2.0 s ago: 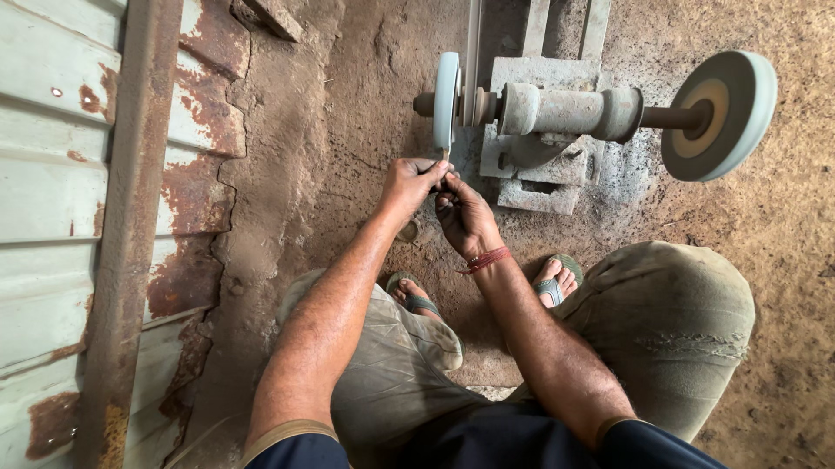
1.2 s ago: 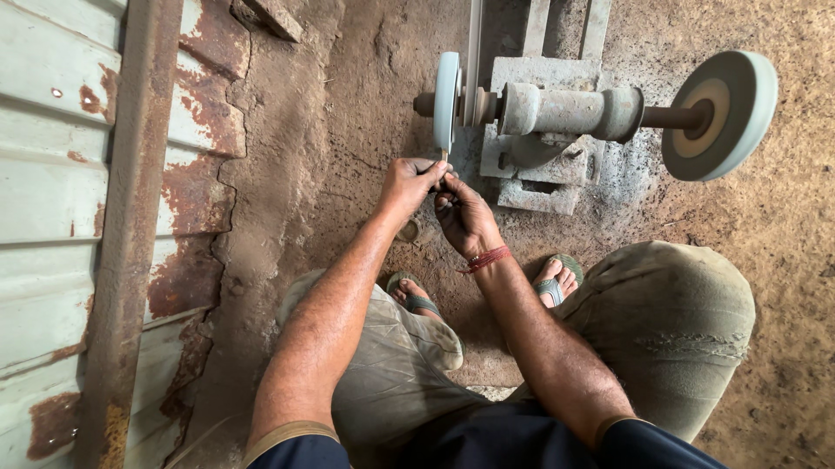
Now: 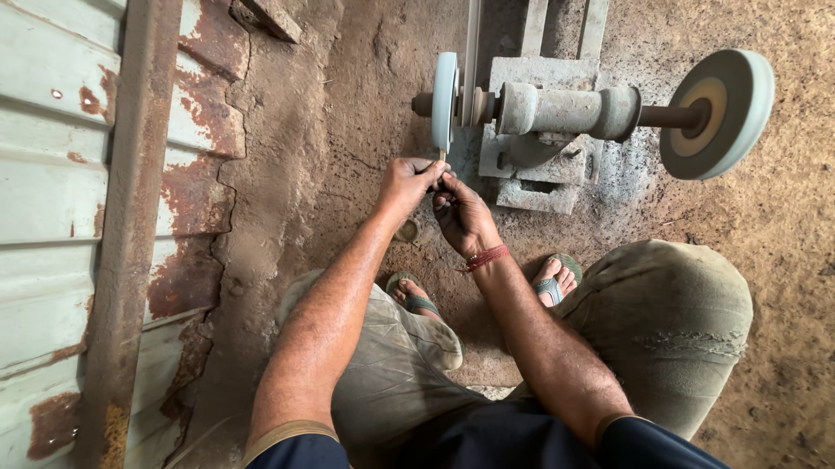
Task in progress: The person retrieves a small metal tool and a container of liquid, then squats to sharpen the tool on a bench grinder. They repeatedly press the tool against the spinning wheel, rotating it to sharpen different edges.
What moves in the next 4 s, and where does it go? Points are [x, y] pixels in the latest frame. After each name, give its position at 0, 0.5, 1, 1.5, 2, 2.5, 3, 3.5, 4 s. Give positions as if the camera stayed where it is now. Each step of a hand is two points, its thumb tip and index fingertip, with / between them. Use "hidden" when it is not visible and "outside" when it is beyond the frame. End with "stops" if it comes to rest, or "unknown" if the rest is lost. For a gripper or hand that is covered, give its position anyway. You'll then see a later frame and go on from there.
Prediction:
small metal tool bit: [442, 158] [444, 156] [442, 156] [444, 156] [446, 156] [448, 159] [431, 183] [417, 204] [404, 223]
left hand: [442, 166]/[438, 181] [444, 165]/[446, 172] [443, 165]/[443, 172] [442, 165]/[443, 173] [445, 166]/[447, 171] [450, 162]/[447, 172] [425, 178]/[405, 186] [415, 172]/[396, 185] [403, 176]/[389, 185]
right hand: [448, 172]/[446, 174] [449, 172]/[447, 174] [448, 171]/[445, 173] [449, 172]/[447, 174] [452, 171]/[449, 173] [450, 171]/[446, 173] [414, 230]/[413, 228] [380, 233]/[381, 222] [394, 220]/[400, 218]

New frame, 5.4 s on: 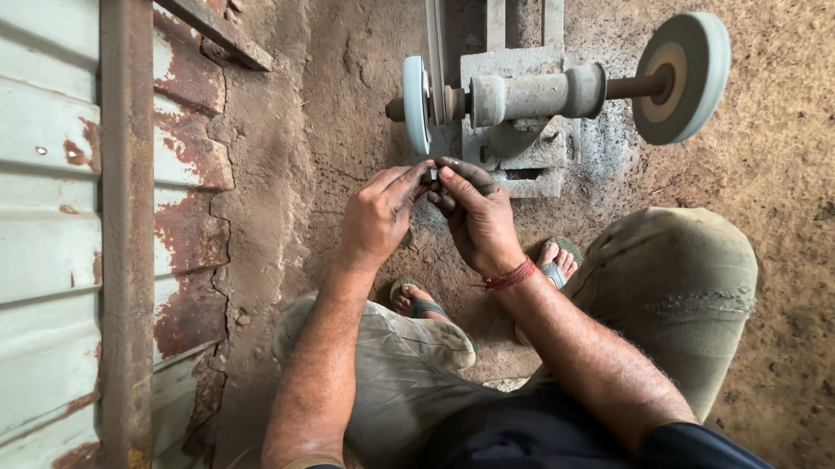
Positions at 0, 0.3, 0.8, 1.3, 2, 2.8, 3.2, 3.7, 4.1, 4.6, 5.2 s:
left hand: [408, 192]/[427, 159] [412, 196]/[432, 166] [414, 202]/[424, 177] [411, 204]/[421, 174] [413, 203]/[416, 182] [408, 214]/[395, 211] [415, 220]/[390, 212] [425, 206]/[402, 200] [421, 214]/[397, 212] [423, 194]/[412, 207] [432, 168]/[438, 172]
right hand: [453, 173]/[445, 161] [456, 168]/[448, 168] [451, 173]/[446, 169] [447, 183]/[439, 174] [442, 185]/[433, 183] [421, 214]/[408, 217] [409, 227]/[408, 222] [394, 248]/[393, 244] [379, 244]/[377, 239] [436, 197]/[433, 195] [439, 175]/[436, 179]

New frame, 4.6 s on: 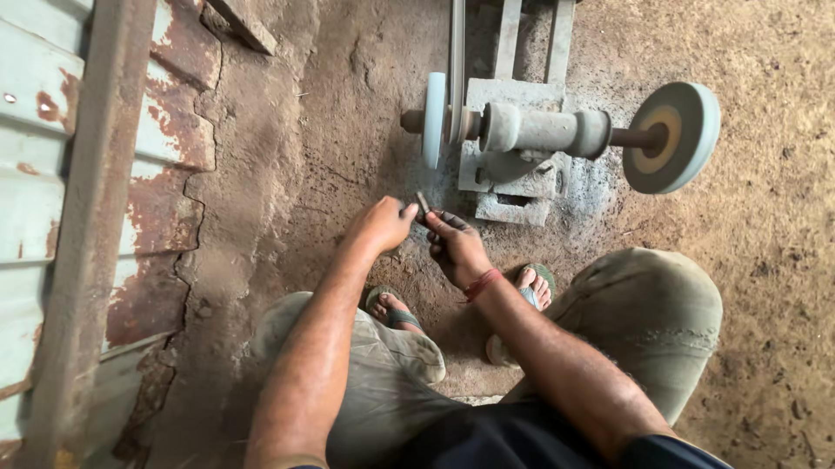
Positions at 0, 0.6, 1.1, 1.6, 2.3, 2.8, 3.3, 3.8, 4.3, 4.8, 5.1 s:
small metal tool bit: [424, 206] [430, 177] stops
left hand: [417, 208]/[403, 220] [429, 184]/[434, 189] stops
right hand: [430, 213]/[427, 211] [436, 193]/[432, 196] [440, 189]/[436, 191] [436, 190]/[430, 190] [430, 186]/[425, 187] stops

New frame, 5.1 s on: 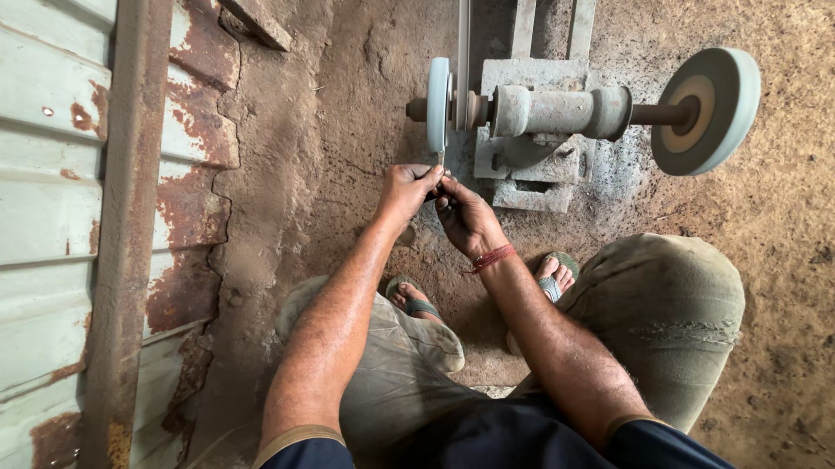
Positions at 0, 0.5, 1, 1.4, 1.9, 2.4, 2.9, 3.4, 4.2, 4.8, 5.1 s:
left hand: [440, 171]/[443, 179] [439, 169]/[443, 177] [437, 170]/[442, 178] [439, 170]/[442, 178] [438, 170]/[443, 176] [438, 170]/[442, 177] [437, 170]/[442, 177] [438, 170]/[442, 177] [445, 169]/[440, 166] [409, 178]/[427, 149] [405, 184]/[426, 154]

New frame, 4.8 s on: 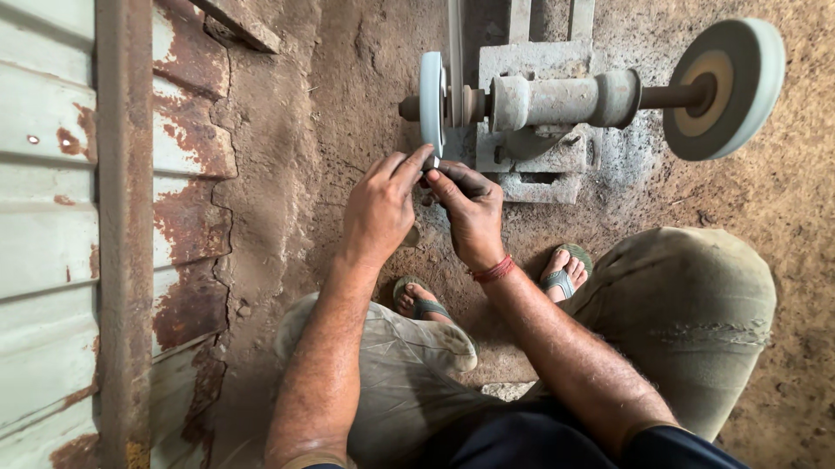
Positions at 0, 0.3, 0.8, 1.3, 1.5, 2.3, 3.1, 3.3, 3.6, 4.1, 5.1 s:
small metal tool bit: [434, 163] [431, 167] [425, 169] [420, 171] [420, 171] hidden hidden hidden [450, 176] [453, 172] [457, 159]
left hand: [406, 180]/[423, 148] [403, 187]/[422, 153] [410, 186]/[417, 160] [415, 185]/[408, 167] [415, 184]/[408, 168] [429, 214]/[412, 211] [436, 214]/[417, 210] [425, 214]/[406, 213] [462, 180]/[461, 195] [459, 172]/[475, 172] [483, 161]/[481, 167]
right hand: [434, 178]/[431, 164] [434, 181]/[428, 172] [431, 183]/[425, 176] [430, 181]/[421, 180] [431, 181]/[422, 179] [397, 230]/[402, 227] [402, 237]/[410, 233] [418, 224]/[425, 225] [458, 183]/[457, 186] [471, 184]/[473, 175] [466, 163]/[470, 166]

